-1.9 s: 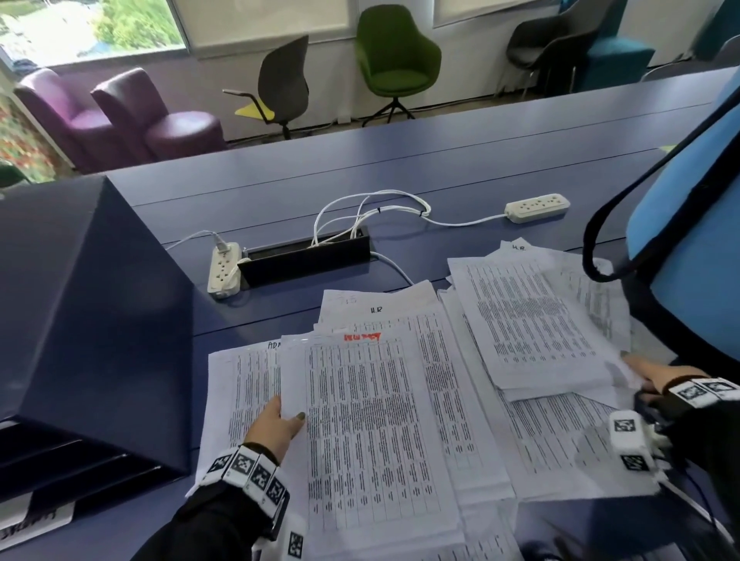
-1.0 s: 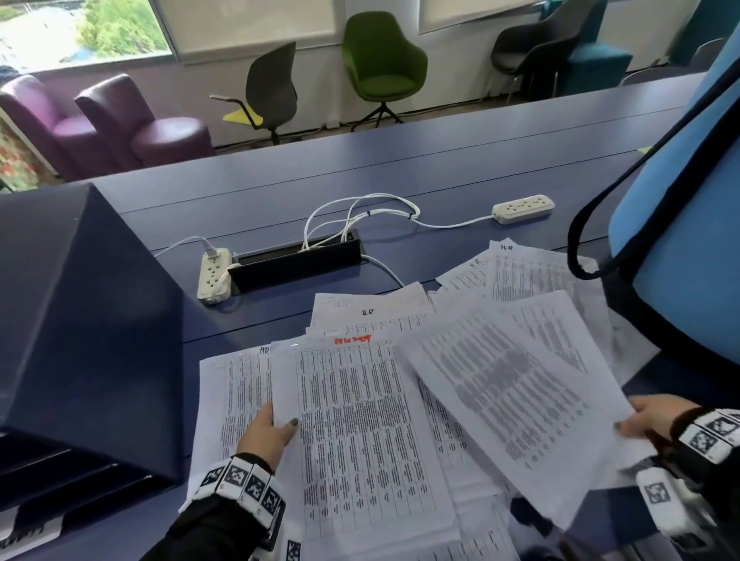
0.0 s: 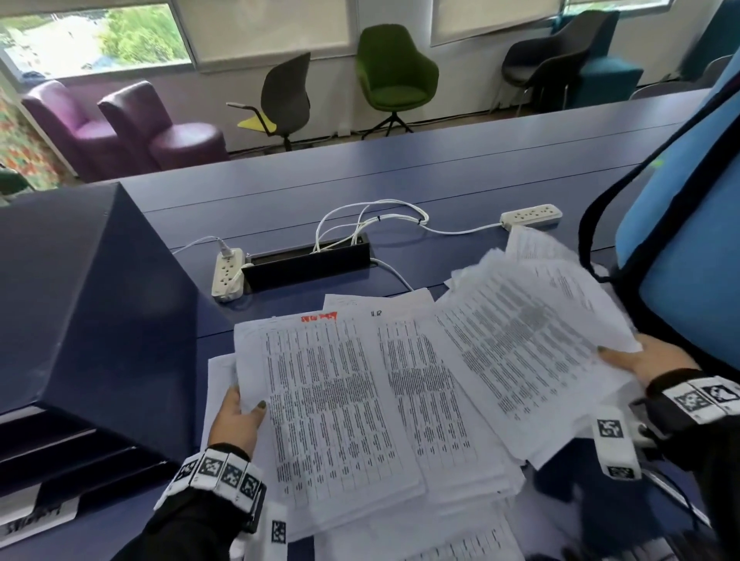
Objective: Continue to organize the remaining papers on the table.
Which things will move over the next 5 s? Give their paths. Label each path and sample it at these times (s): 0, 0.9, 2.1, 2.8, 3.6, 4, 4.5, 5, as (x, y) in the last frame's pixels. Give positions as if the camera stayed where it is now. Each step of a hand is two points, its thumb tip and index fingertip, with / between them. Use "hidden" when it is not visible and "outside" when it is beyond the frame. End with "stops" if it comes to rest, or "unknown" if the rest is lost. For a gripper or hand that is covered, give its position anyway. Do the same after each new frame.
paper stack with red heading: (326, 416) (251, 313) (352, 432) (350, 432) (286, 327) (360, 431) (358, 432) (354, 433)
printed sheet without heading: (515, 353) (407, 468) hidden hidden hidden hidden hidden hidden
sheet with scribbled HR heading: hidden hidden hidden (443, 371) (412, 381) (376, 324) stops
sheet headed TASK LIST: hidden hidden (495, 373) (495, 373) (495, 373) (500, 391) (483, 353) (470, 349)
left hand: (260, 403)/(250, 384) (198, 354)/(193, 332) (286, 425)/(284, 410) (284, 423)/(277, 405) (218, 342)/(210, 329) (298, 416)/(286, 400) stops
right hand: (596, 353)/(607, 350) (471, 427)/(476, 393) (528, 341)/(529, 364) (448, 444)/(435, 450) (449, 472)/(418, 449) (529, 402)/(528, 408) (489, 365)/(488, 351) (413, 399)/(426, 379)

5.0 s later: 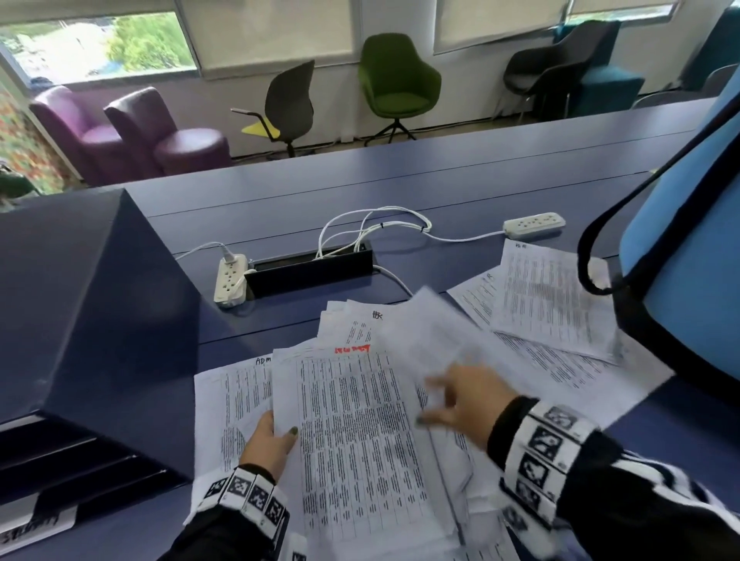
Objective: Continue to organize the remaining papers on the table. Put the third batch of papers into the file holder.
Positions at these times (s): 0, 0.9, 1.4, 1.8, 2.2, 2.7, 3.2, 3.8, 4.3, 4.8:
paper stack with red heading: (356, 442) (345, 450) (294, 396) (223, 358) (226, 429) (147, 519) outside outside outside (97, 534)
sheet headed TASK LIST: (474, 359) (454, 428) (462, 424) (451, 430) (470, 406) stops
left hand: (295, 428)/(288, 411) (286, 437)/(279, 406) (223, 391)/(219, 374) (137, 371)/(126, 346) (133, 421)/(127, 388) (64, 510)/(69, 463) outside outside outside (6, 552)/(14, 553)
right hand: (417, 410)/(430, 389) (519, 407)/(521, 386) (510, 393)/(510, 387) (441, 372)/(442, 384) (308, 411)/(313, 370) (204, 510)/(250, 433) outside/(189, 514) outside (157, 519)/(168, 531) (184, 508)/(172, 530)

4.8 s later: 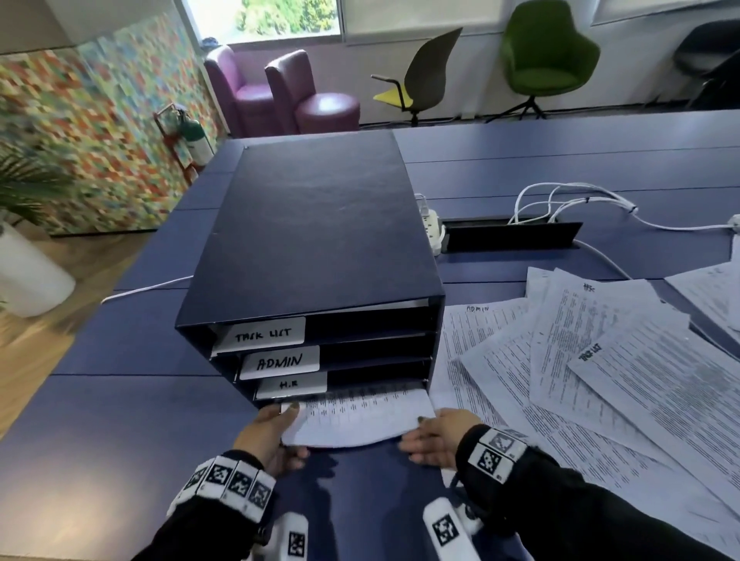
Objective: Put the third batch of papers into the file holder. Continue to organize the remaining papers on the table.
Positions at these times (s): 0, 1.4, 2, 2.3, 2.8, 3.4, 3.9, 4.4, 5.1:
sheet with scribbled HR heading: (576, 341) (576, 341) (576, 341) (576, 341) (576, 341) (576, 341) (557, 331) (576, 383) (493, 395)
sheet headed TASK LIST: (671, 399) (671, 399) (671, 399) (669, 408) (687, 404) (639, 422) (662, 436) outside outside
left hand: (297, 409)/(294, 413) (366, 395)/(356, 400) (499, 403)/(487, 425) (570, 397)/(567, 396) (601, 385)/(584, 377) (555, 355)/(557, 340) (544, 367)/(543, 345) (558, 369)/(560, 374) (463, 379)/(460, 382)
right hand: (429, 416)/(410, 432) (565, 434)/(549, 421) (649, 408)/(631, 392) (699, 423)/(679, 400) (702, 456)/(667, 426) (720, 391)/(707, 353) outside/(735, 398) outside outside

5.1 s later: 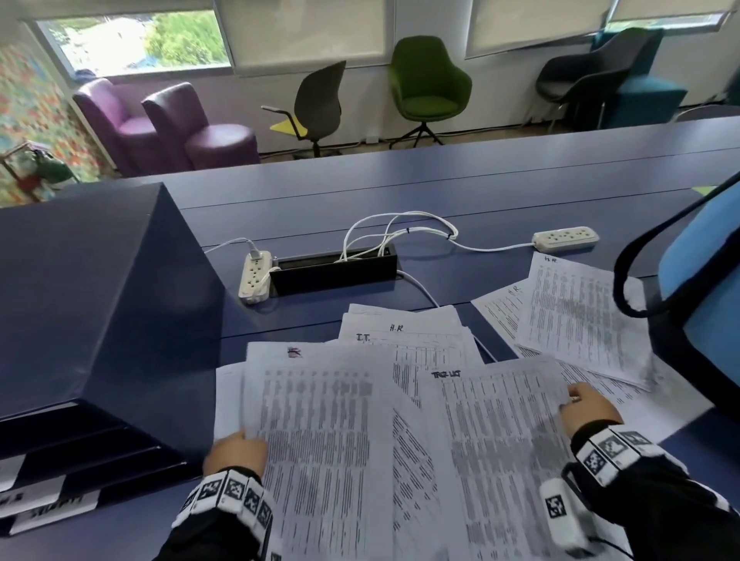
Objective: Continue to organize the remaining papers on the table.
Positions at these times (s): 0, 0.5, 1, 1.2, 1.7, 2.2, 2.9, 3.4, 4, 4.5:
printed sheet without heading: (410, 463) (410, 463) (410, 463) (410, 463) (362, 447) (366, 428) (386, 384) (378, 381) (356, 452) (375, 482)
sheet with scribbled HR heading: (321, 445) (383, 431) (417, 420) (447, 432) (460, 440) (450, 451) (427, 487) (430, 490) (444, 469) (478, 452)
sheet headed TASK LIST: (509, 457) (561, 416) stops
sheet headed I.T.: (410, 364) (410, 364) (410, 364) (410, 364) (410, 364) (410, 364) (402, 350) (379, 374) (293, 321) (295, 337)
left hand: (252, 446)/(258, 447) (321, 421)/(324, 432) (334, 413)/(351, 383) (326, 406)/(316, 365) (335, 421)/(341, 403) (344, 418)/(350, 404) (332, 406)/(322, 378) (310, 399)/(315, 380) (230, 325)/(234, 321) (233, 339)/(229, 331)
right hand: (567, 404)/(562, 394) (458, 407)/(449, 388) (462, 431)/(464, 428) (514, 426)/(511, 436) (515, 432)/(517, 439) (495, 443)/(507, 441) (472, 473)/(481, 460) (475, 490)/(483, 475) (496, 447)/(496, 437) (527, 434)/(534, 435)

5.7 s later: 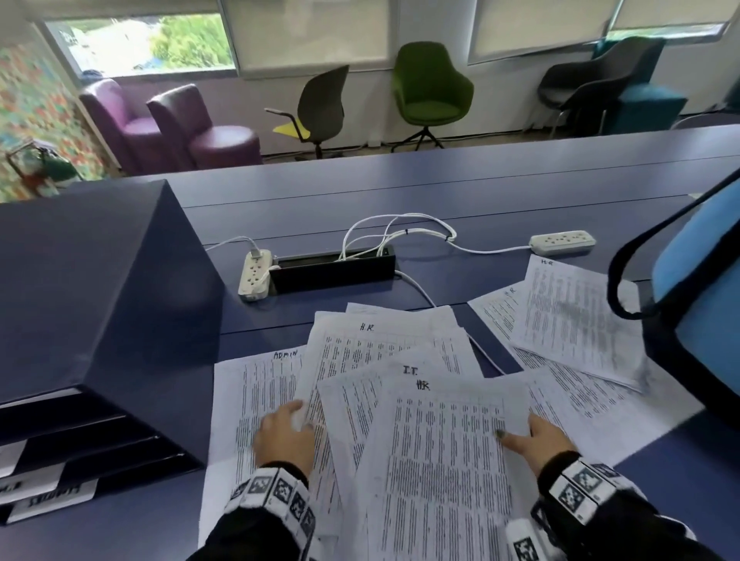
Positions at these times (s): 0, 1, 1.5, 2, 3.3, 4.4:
printed sheet without heading: (345, 434) (342, 431) (344, 432) (343, 429) (344, 398) hidden
printed sheets headed H.R.: (358, 353) (303, 409) (310, 409) (316, 377) (447, 456) (419, 445)
left hand: (306, 420)/(304, 400) (255, 414)/(246, 402) (289, 425)/(291, 425) (266, 400)/(274, 389) (374, 453)/(366, 414) (367, 427)/(357, 397)
right hand: (493, 432)/(499, 424) (494, 452)/(495, 432) (496, 450)/(497, 433) (500, 446)/(501, 436) (491, 418)/(512, 422) (485, 421)/(491, 402)

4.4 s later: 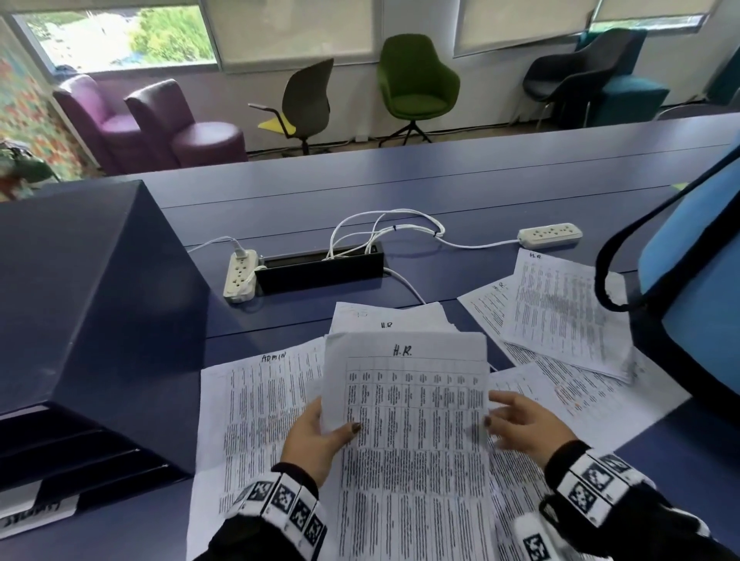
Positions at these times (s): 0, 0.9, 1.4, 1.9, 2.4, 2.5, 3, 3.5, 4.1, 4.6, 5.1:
sheet with scribbled HR heading: hidden hidden hidden hidden (351, 394) (350, 412) (332, 321) (415, 439) (386, 433) (393, 439) (383, 428)
sheet headed I.T.: hidden (338, 406) (343, 427) (352, 415) (357, 447) (358, 454) (364, 490) hidden hidden hidden hidden
printed sheets headed H.R.: (410, 445) (437, 449) (457, 451) (471, 451) (463, 451) (472, 445) (491, 449) (503, 433) hidden hidden hidden
large printed table sheet: (576, 379) (576, 379) (576, 379) (576, 379) (576, 379) (576, 379) (576, 379) (576, 379) (578, 377) (555, 366) (520, 352)
left hand: (358, 430)/(347, 400) (357, 435)/(347, 400) (348, 414)/(346, 401) (352, 419)/(371, 411) (351, 404)/(351, 393) (335, 398)/(326, 375) (280, 333)/(265, 297) (354, 391)/(355, 379) (324, 398)/(311, 385) (333, 406)/(327, 392) (316, 400)/(303, 385)
right hand: (476, 419)/(482, 400) (497, 425)/(498, 401) (510, 417)/(504, 406) (529, 421)/(518, 402) (523, 415)/(513, 406) (530, 405)/(528, 405) (539, 413)/(549, 398) (487, 426)/(472, 395) (580, 424)/(607, 412) (567, 421)/(581, 406) (550, 400)/(531, 375)

